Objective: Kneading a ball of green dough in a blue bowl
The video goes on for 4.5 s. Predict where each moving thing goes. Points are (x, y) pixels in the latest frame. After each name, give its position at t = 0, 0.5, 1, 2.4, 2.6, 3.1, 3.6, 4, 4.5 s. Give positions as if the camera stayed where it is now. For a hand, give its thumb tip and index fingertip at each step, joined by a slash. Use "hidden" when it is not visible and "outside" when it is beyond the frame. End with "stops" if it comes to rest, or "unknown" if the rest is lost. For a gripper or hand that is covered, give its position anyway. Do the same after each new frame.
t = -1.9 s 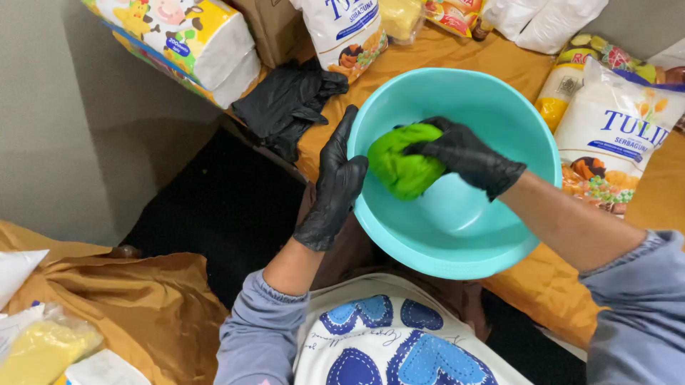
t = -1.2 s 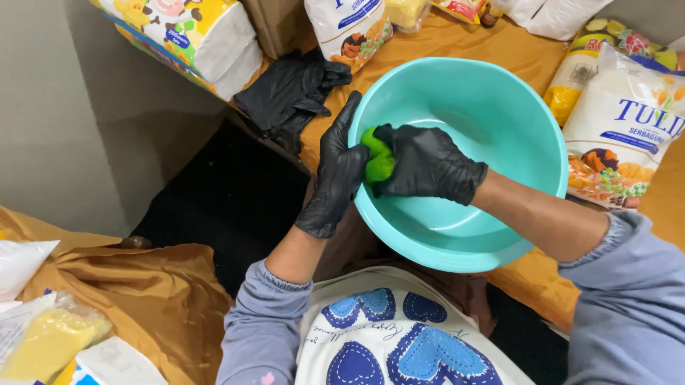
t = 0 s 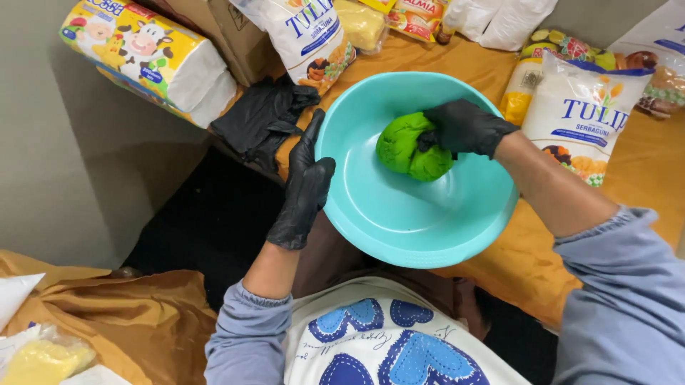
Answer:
green dough ball: (414, 147) (428, 150) (433, 126) (402, 165) (413, 159) (414, 107) (397, 152) (410, 137) (420, 162)
left hand: (332, 165)/(324, 116) (413, 172)/(443, 148) (458, 136)/(452, 97) (415, 154)/(435, 146) (431, 173)/(457, 172) (439, 107)/(430, 64) (403, 162)/(433, 142) (434, 149)/(442, 110) (433, 151)/(465, 142)
right hand: (423, 149)/(421, 132) (469, 119)/(489, 80) (463, 121)/(473, 109) (461, 135)/(470, 121) (459, 133)/(466, 117) stops

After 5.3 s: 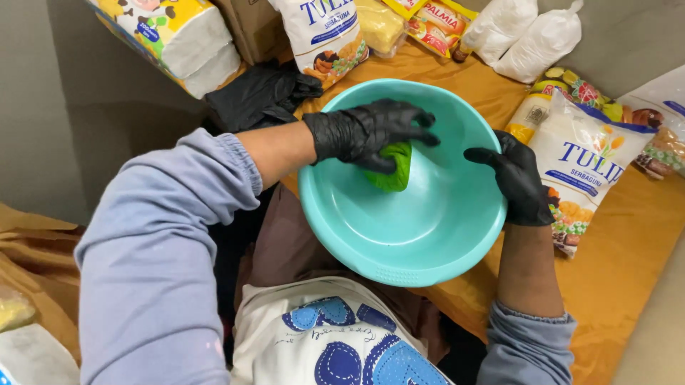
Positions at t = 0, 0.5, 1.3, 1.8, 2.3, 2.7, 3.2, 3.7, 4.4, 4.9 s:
green dough ball: (387, 163) (406, 159) (397, 151) (394, 172) (403, 150) (385, 159) (378, 152) (403, 180) (423, 166) (383, 170)
left hand: (395, 174)/(429, 143) (438, 192)/(449, 169) (422, 195)/(428, 174) (408, 182)/(428, 158) (436, 177)/(431, 175) (420, 146)/(415, 125) (416, 192)/(415, 176) (422, 170)/(439, 152) (446, 185)/(460, 167) (379, 214)/(422, 206)

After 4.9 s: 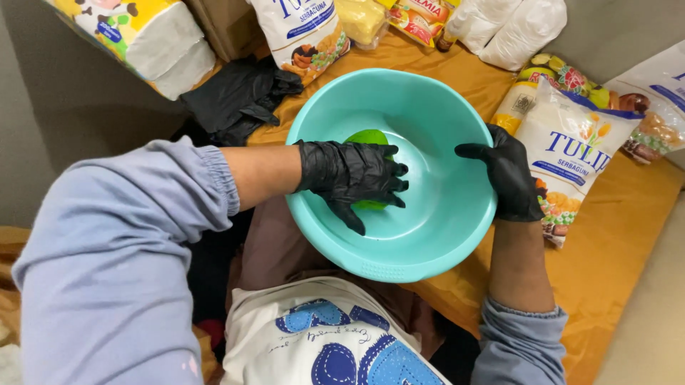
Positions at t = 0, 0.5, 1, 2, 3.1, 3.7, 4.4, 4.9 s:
green dough ball: (367, 168) (387, 156) (355, 165) (382, 163) (375, 159) (393, 144) (350, 133) (379, 146)
left hand: (365, 212)/(408, 204) (428, 164)/(430, 150) (387, 167)/(400, 155) (402, 206)/(427, 191) (398, 198)/(421, 190) (424, 127)/(424, 111) (301, 156)/(289, 118) (308, 166)/(299, 118)
right hand: (441, 151)/(457, 131) (438, 151)/(455, 126) (437, 155)/(453, 129) (438, 152)/(450, 128) (441, 150)/(455, 129) (440, 148)/(454, 128) (335, 182)/(320, 94) (373, 164)/(391, 92)

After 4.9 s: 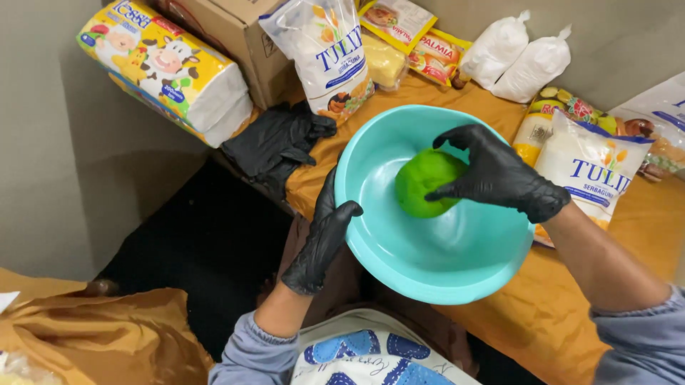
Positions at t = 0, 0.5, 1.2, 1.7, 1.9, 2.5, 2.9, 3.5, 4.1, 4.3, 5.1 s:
green dough ball: (430, 183) (429, 193) (415, 198) (417, 167) (396, 173) (462, 201) (417, 161) (424, 190) (420, 161) (442, 174) (441, 168)
right hand: (427, 200)/(437, 133) (388, 207)/(392, 179) (395, 238)/(389, 180) (389, 149)/(414, 135) (369, 172)/(391, 142) (481, 188)/(486, 147) (389, 166)/(403, 131) (445, 184)/(433, 148) (410, 190)/(412, 134) (448, 208)/(462, 132) (424, 196)/(441, 139)

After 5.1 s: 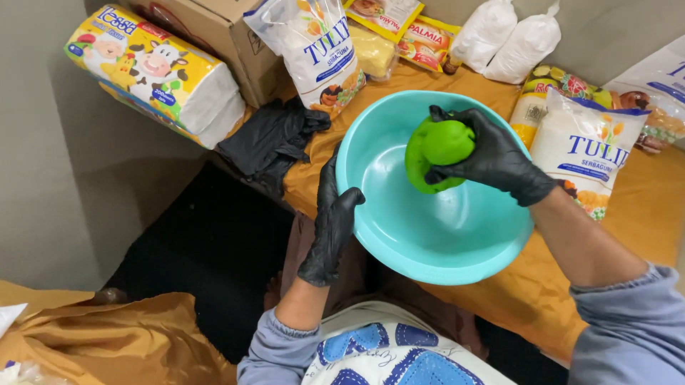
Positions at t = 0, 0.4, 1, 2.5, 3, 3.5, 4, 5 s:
green dough ball: (438, 154) (414, 174) (433, 168) (409, 158) (431, 162) (440, 148) (402, 173) (412, 181)
left hand: (359, 191)/(343, 147) (363, 191)/(346, 146) (363, 188)/(344, 145) (362, 191)/(343, 149) (358, 186)/(340, 142) (363, 202)/(348, 153) (366, 206)/(343, 153) (366, 208)/(348, 164)
right hand: (423, 183)/(436, 125) (406, 214)/(380, 135) (434, 193)/(426, 127) (381, 166)/(387, 127) (423, 204)/(416, 125) (418, 160)/(439, 118) (396, 210)/(381, 139) (380, 185)/(383, 152)

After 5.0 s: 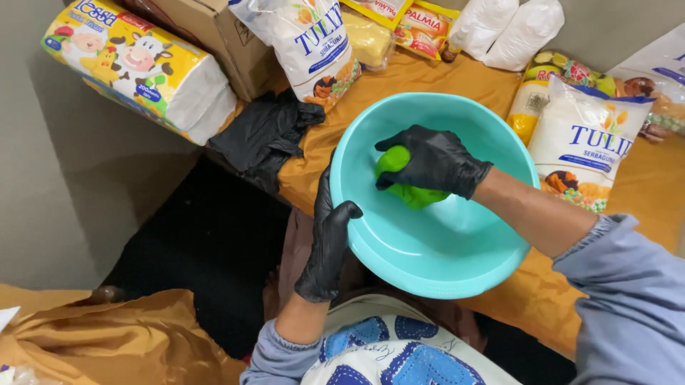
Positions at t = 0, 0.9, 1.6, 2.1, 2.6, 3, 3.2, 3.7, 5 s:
green dough ball: (411, 178) (412, 178) (417, 186) (444, 157) (409, 176) (442, 166) (426, 182) (414, 177) (435, 169)
right hand: (378, 182)/(380, 147) (390, 198)/(386, 149) (402, 216)/(391, 166) (457, 192)/(467, 113) (397, 203)/(382, 147) (432, 197)/(427, 117) (422, 216)/(406, 138) (395, 168)/(395, 138) (429, 210)/(424, 124)

